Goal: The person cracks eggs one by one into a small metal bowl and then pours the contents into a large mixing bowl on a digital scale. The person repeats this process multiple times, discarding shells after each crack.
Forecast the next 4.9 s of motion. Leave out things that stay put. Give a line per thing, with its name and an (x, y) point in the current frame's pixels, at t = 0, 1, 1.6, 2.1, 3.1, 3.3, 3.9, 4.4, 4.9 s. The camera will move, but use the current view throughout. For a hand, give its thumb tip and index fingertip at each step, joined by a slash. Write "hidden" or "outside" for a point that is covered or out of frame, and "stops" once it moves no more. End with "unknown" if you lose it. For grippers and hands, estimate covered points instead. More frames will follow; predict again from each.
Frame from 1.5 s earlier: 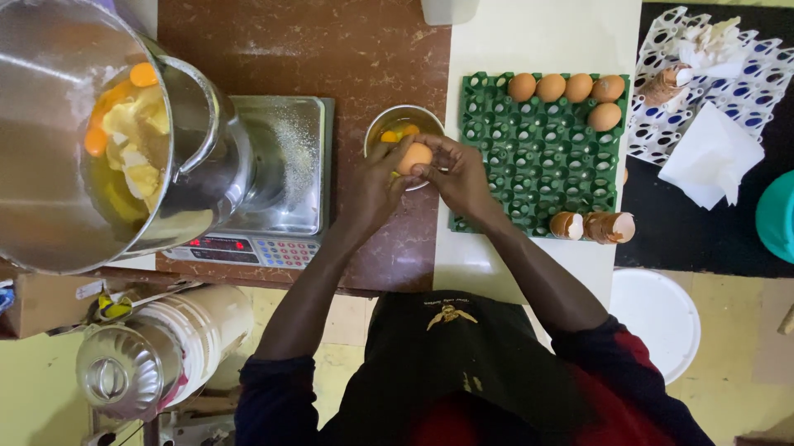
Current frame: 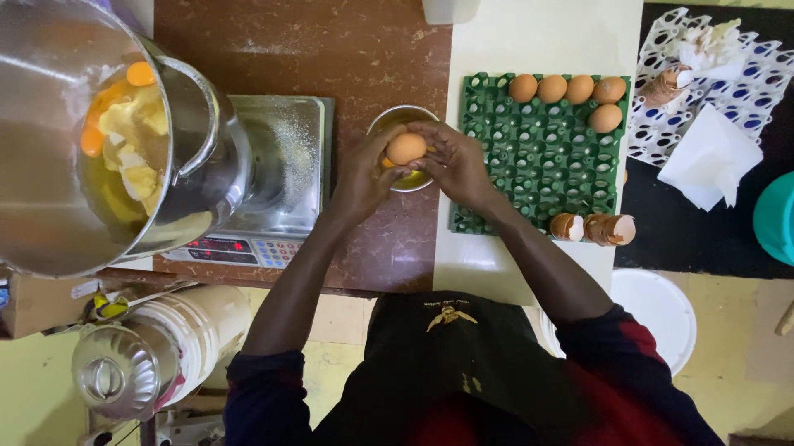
right hand: (409, 162)/(411, 122) (406, 160)/(409, 127) (412, 154)/(412, 124) (411, 162)/(411, 125) (406, 161)/(403, 139) (407, 161)/(405, 138) stops

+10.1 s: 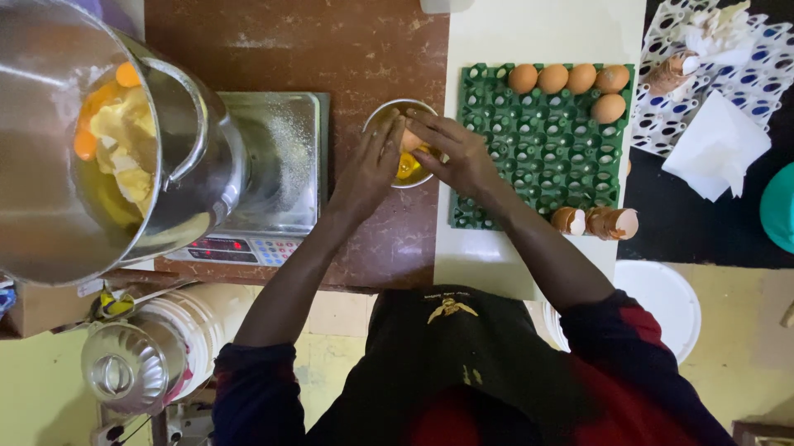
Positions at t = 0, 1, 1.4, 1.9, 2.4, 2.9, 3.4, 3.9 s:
brown egg: (411, 139) (412, 150) (419, 160) (456, 172) (469, 192) (503, 191) (485, 213) (483, 211)
left hand: (394, 147)/(403, 120) (408, 170)/(409, 137) (421, 182)/(411, 133) (454, 185)/(455, 151) (463, 209)/(465, 176) (455, 222)/(476, 198) (479, 226)/(474, 189) (463, 212)/(475, 186)
right hand: (411, 148)/(405, 123) (415, 162)/(419, 128) (428, 166)/(423, 141) (460, 179)/(459, 154) (472, 209)/(485, 169) (504, 206)/(526, 177) (484, 228)/(506, 194) (483, 224)/(499, 190)

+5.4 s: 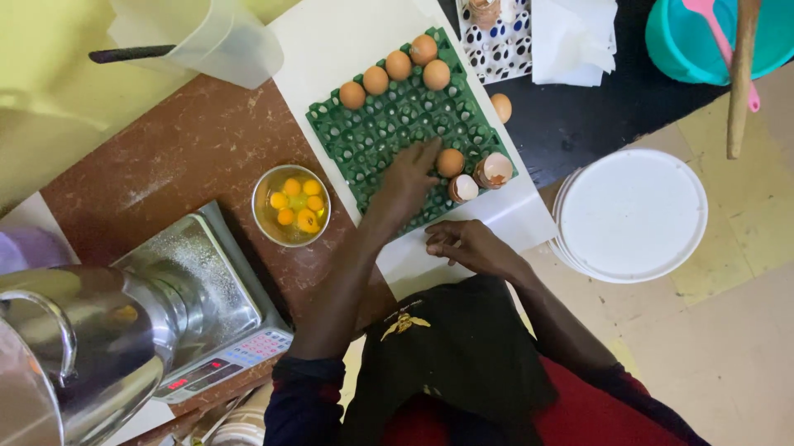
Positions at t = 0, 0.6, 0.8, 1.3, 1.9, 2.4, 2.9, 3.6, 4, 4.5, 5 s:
brown egg: (352, 95) (357, 97) (349, 99) (333, 260) (337, 264) (336, 262) (332, 264) (335, 264) (329, 267) (300, 265) (292, 247)
left hand: (442, 175)/(441, 136) (354, 104)/(358, 76) (359, 108)/(342, 82) (345, 257)/(323, 244) (345, 267)/(326, 253) (347, 266)/(326, 254) (316, 273)/(334, 258) (345, 267)/(325, 255) (312, 270)/(317, 259) (303, 278)/(284, 252) (295, 263)/(273, 231)
right hand: (429, 250)/(424, 233) (415, 252)/(411, 240) (413, 249)/(411, 239) (393, 268)/(388, 255) (395, 271)/(385, 258) (390, 268)/(384, 254) (382, 272)/(378, 260) (380, 275)/(376, 260) (355, 275)/(343, 248) (311, 270)/(299, 237) (305, 254)/(281, 225)

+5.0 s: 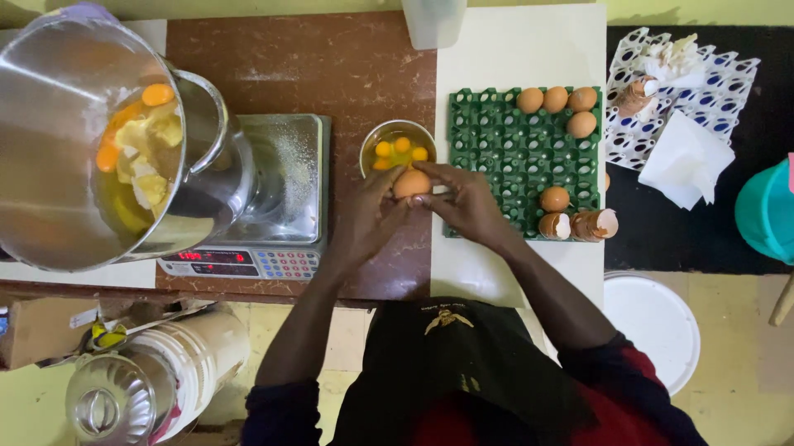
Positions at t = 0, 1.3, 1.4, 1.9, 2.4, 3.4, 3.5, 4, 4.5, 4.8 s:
brown egg: (412, 185) (400, 146) (401, 145) (398, 146) (425, 166) (556, 199) (549, 201) (558, 198) stops
left hand: (412, 198)/(407, 162) (382, 171)/(396, 134) (383, 171)/(395, 132) (392, 166)/(392, 126) (430, 179)/(426, 141) (563, 210)/(563, 188) (554, 209)/(558, 190) (557, 198)/(571, 171) (530, 111)/(545, 88) (529, 117)/(520, 89)
right hand: (419, 197)/(416, 161) (399, 155)/(393, 127) (400, 154)/(396, 126) (404, 161)/(404, 123) (430, 178)/(434, 142) (508, 283)/(501, 276) (510, 283)/(503, 279) (513, 268)/(508, 263) (503, 263)/(498, 259) (496, 264)/(491, 260)

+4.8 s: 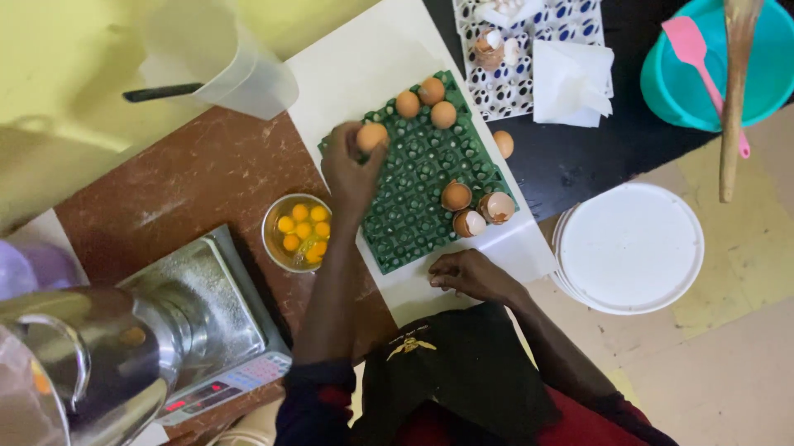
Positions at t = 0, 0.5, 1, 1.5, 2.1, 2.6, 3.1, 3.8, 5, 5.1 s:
brown egg: (371, 138) (383, 278) (345, 287) (339, 288) (298, 268) (279, 244) (270, 234) (262, 239) (267, 247) (266, 248)
left hand: (383, 142)/(361, 122) (389, 285)/(373, 264) (353, 296)/(334, 277) (345, 295)/(327, 276) (301, 278)/(278, 258) (284, 256)/(262, 232) (276, 247)/(260, 222) (268, 254)/(254, 224) (246, 264)/(247, 244) (245, 269)/(242, 245)
right hand: (432, 283)/(429, 278) (399, 275)/(392, 266) (386, 278)/(376, 266) (383, 275)/(376, 261) (319, 272)/(300, 243) (288, 255)/(273, 227) (268, 244)/(253, 227) (265, 250)/(244, 237) (279, 244)/(260, 237) (286, 242)/(266, 233)

